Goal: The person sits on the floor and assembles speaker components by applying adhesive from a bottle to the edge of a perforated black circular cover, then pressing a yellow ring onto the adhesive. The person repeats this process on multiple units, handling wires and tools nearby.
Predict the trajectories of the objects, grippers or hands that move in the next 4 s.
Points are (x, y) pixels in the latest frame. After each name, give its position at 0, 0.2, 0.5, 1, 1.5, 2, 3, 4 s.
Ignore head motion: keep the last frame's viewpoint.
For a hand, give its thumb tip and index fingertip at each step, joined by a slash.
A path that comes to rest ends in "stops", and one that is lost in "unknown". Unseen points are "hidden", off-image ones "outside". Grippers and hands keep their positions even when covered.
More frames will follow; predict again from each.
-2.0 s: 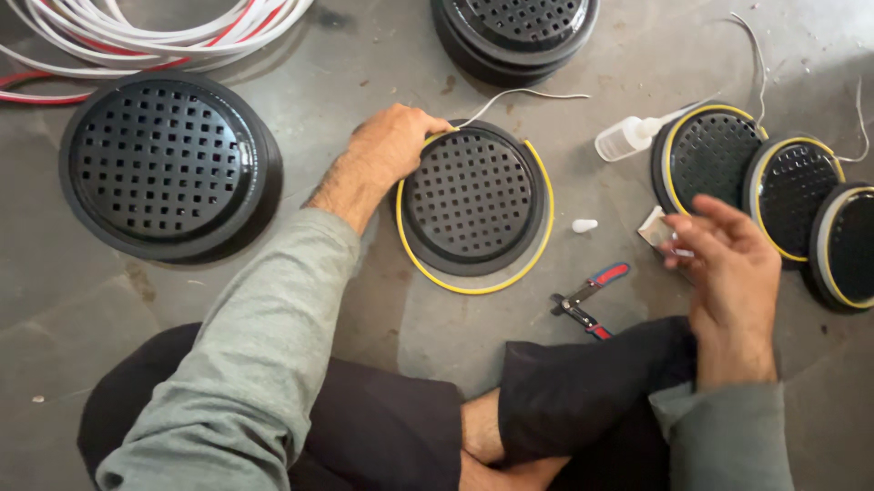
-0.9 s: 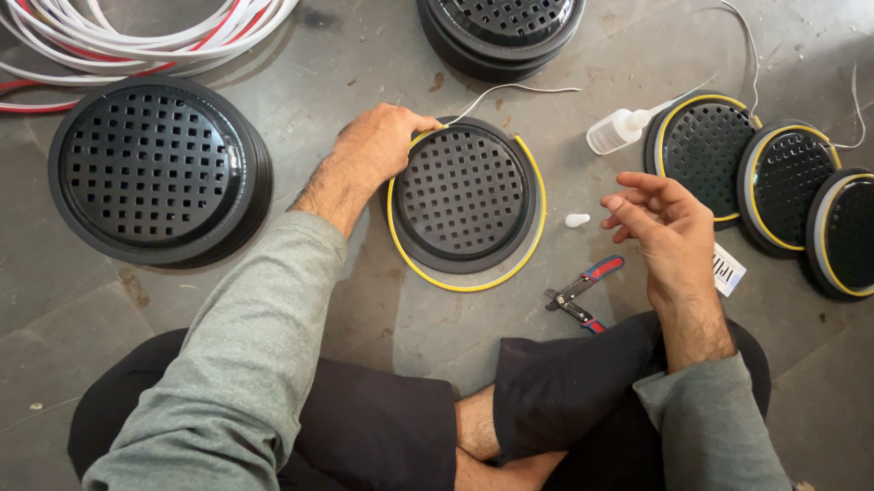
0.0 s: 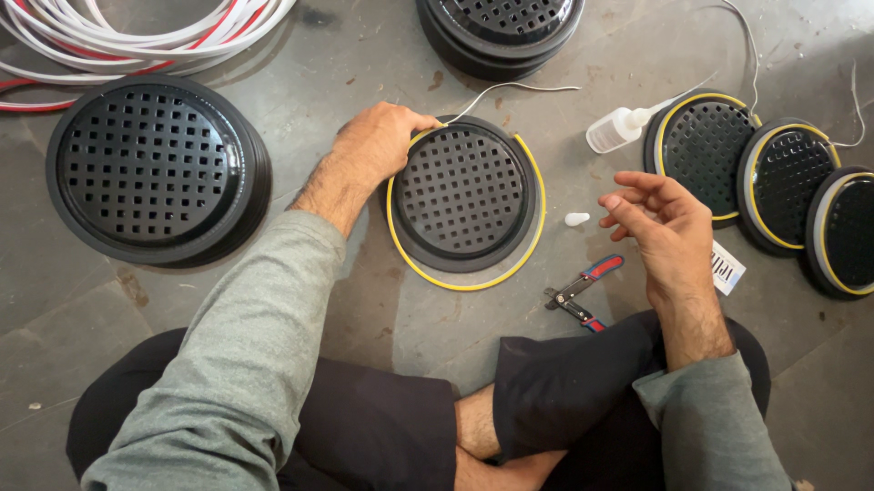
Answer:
yellow strip with white wire: (434, 281) (435, 281) (435, 281) (432, 280) (431, 271) (401, 258) stops
left hand: (412, 147)/(442, 130) (411, 148)/(443, 130) (415, 147)/(442, 131) (413, 143)/(440, 128) (389, 164)/(391, 144) (400, 179)/(392, 156) (493, 186)/(500, 206) (499, 201)/(507, 211)
right hand: (611, 202)/(617, 179) (611, 202)/(618, 179) (618, 199)/(621, 179) (671, 193)/(704, 168) (682, 194)/(710, 187) (670, 198)/(694, 187) (514, 240)/(572, 180) (447, 332)/(512, 207)

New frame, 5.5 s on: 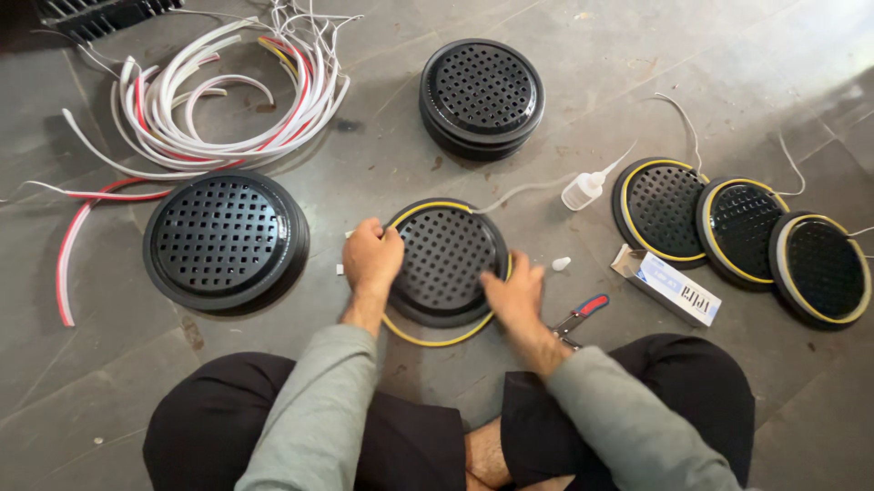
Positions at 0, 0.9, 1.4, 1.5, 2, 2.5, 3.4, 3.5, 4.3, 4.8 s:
yellow strip with white wire: (388, 325) (397, 297) (401, 301) (400, 300) (396, 298) (397, 301) stops
clear glue bottle with long nozzle: (583, 190) (583, 190) (583, 190) (583, 190) (583, 190) (583, 190) (589, 193) (589, 193) (580, 189) (536, 238)
left hand: (391, 230)/(380, 225) (390, 250)/(406, 234) (415, 225)/(432, 220) (409, 229)/(430, 222) (418, 224)/(426, 221) (405, 227)/(430, 219) (401, 234)/(420, 221) (402, 237)/(416, 222) (399, 237)/(399, 233) (399, 240)/(399, 236)
right hand: (484, 276)/(513, 250) (518, 273)/(523, 240) (499, 314)/(528, 276) (500, 314)/(531, 278) (507, 294)/(534, 267) (637, 218)/(652, 202) (583, 200)/(603, 174) (583, 200)/(597, 180) (575, 197)/(589, 168) (529, 253)/(531, 225)

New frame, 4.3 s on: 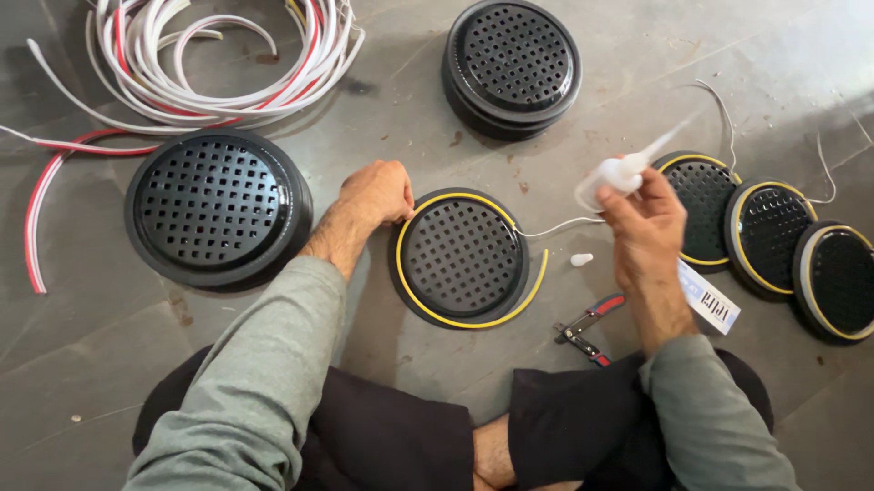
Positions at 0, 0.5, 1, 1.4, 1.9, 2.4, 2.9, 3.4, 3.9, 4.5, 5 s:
clear glue bottle with long nozzle: (613, 181) (556, 229) (537, 218) (529, 214) (526, 209) (524, 208) (529, 208) (552, 206) (554, 210) (541, 216) (507, 224)
right hand: (607, 190)/(625, 159) (547, 244)/(552, 215) (539, 234)/(535, 208) (536, 228)/(528, 200) (534, 224)/(528, 195) (533, 224)/(524, 195) (540, 223)/(532, 197) (562, 221)/(555, 194) (562, 224)/(557, 197) (547, 232)/(541, 205) (518, 237)/(506, 211)

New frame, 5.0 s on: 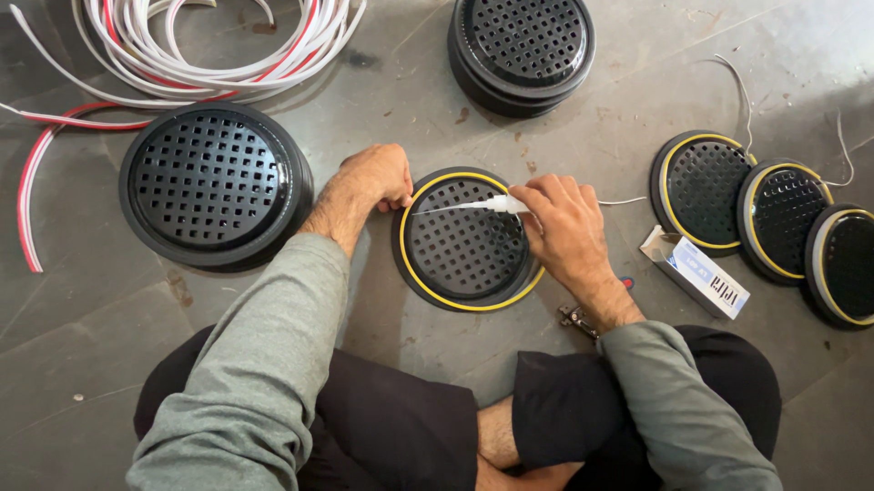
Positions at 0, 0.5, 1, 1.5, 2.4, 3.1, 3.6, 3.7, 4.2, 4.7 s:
clear glue bottle with long nozzle: (513, 205) (507, 203) (505, 202) (515, 199) (613, 171) (612, 164) stops
left hand: (402, 203)/(404, 200) (403, 203)/(403, 200) (403, 202)/(403, 200) (403, 202)/(403, 200) (404, 203)/(401, 201) (404, 203)/(401, 203) (403, 197)/(400, 186) (402, 196)/(400, 185) (394, 183)/(381, 159) (379, 219)/(373, 228)
right hand: (524, 219)/(513, 192) (521, 218)/(505, 190) (520, 216)/(505, 190) (529, 214)/(516, 186) (612, 177)/(637, 165) (605, 171)/(637, 153) (617, 194)/(674, 170) (621, 201)/(681, 179) (611, 244)/(642, 216) (559, 206)/(557, 186)

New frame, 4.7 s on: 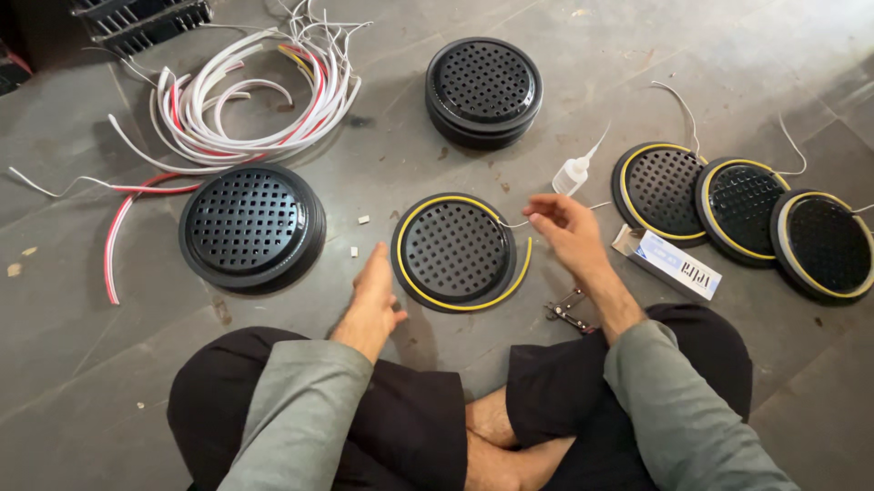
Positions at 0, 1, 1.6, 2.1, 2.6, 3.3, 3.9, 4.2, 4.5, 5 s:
yellow strip with white wire: (406, 277) (406, 277) (406, 277) (406, 277) (406, 277) (419, 288) (410, 215) (410, 208) stops
small white bottle cap: (563, 242) (563, 242) (563, 242) (582, 223) (601, 204) stops
left hand: (383, 245)/(381, 258) (364, 234)/(386, 265) (364, 224)/(373, 254) (369, 223)/(384, 246) (382, 234)/(370, 268) (395, 229)/(373, 257) (393, 198)/(387, 221) (394, 178)/(409, 221) (396, 170)/(407, 210) (400, 214)/(401, 213)
right hand: (535, 218)/(532, 202) (512, 245)/(515, 209) (576, 218)/(578, 206) (589, 212)/(591, 211) (591, 203)/(614, 185) (516, 227)/(511, 197) (526, 266)/(539, 244) (519, 280)/(537, 261) (506, 295)/(525, 279) (501, 297)/(520, 286)

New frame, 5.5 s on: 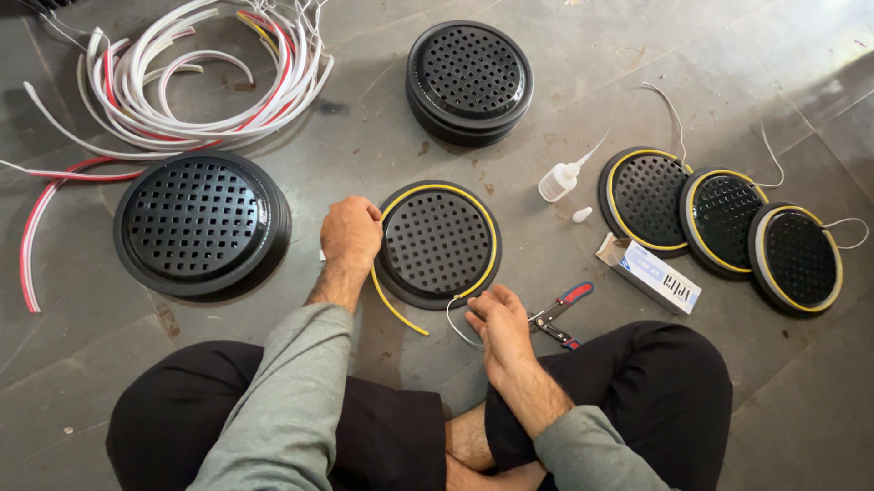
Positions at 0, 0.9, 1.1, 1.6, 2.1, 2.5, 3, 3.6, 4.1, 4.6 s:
clear glue bottle with long nozzle: (559, 181) (559, 181) (559, 181) (559, 181) (559, 181) (560, 182) (540, 174) (490, 196) (479, 193) (477, 191)
small white bottle cap: (582, 214) (582, 214) (582, 214) (582, 214) (582, 214) (597, 200) (567, 162) stops
left hand: (373, 222)/(376, 218) (378, 227)/(380, 217) (379, 225)/(383, 220) (376, 225)/(385, 222) (377, 223)/(385, 222) (384, 238)/(372, 227) (387, 241)/(368, 226) (377, 233)/(373, 225) stops
right hand: (477, 302)/(496, 286) (431, 333)/(426, 327) (448, 323)/(446, 315) (451, 320)/(449, 310) (563, 218)/(605, 208) (540, 191)/(582, 172) (525, 185)/(543, 165) (502, 209)/(496, 187) (497, 207)/(488, 184) (495, 204)/(484, 181)

